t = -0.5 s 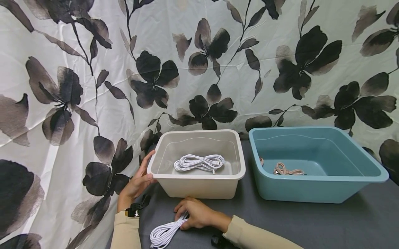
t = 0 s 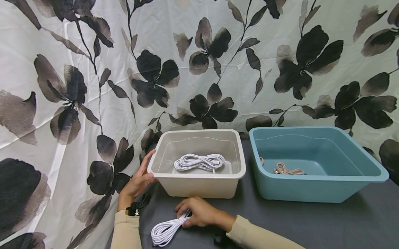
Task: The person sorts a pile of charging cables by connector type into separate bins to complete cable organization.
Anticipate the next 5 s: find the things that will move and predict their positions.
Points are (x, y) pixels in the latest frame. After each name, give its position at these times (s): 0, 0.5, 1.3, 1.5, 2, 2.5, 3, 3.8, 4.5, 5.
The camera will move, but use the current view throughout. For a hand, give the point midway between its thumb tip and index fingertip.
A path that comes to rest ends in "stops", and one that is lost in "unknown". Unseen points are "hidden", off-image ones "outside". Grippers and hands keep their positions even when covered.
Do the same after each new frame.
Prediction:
coiled white charging cable: (172, 228) (175, 222) (172, 218) (174, 210) (183, 180) (190, 151) (191, 138) (190, 139) (192, 145) (197, 162)
right hand: (185, 224) (189, 218) (188, 212) (190, 206) (198, 179) (203, 152) (204, 138) (202, 139) (204, 145) (205, 142)

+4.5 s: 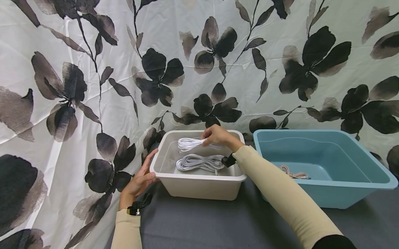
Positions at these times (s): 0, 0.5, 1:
coiled white charging cable: (195, 143) (200, 161) (200, 161)
right hand: (207, 144) (209, 141) (213, 132)

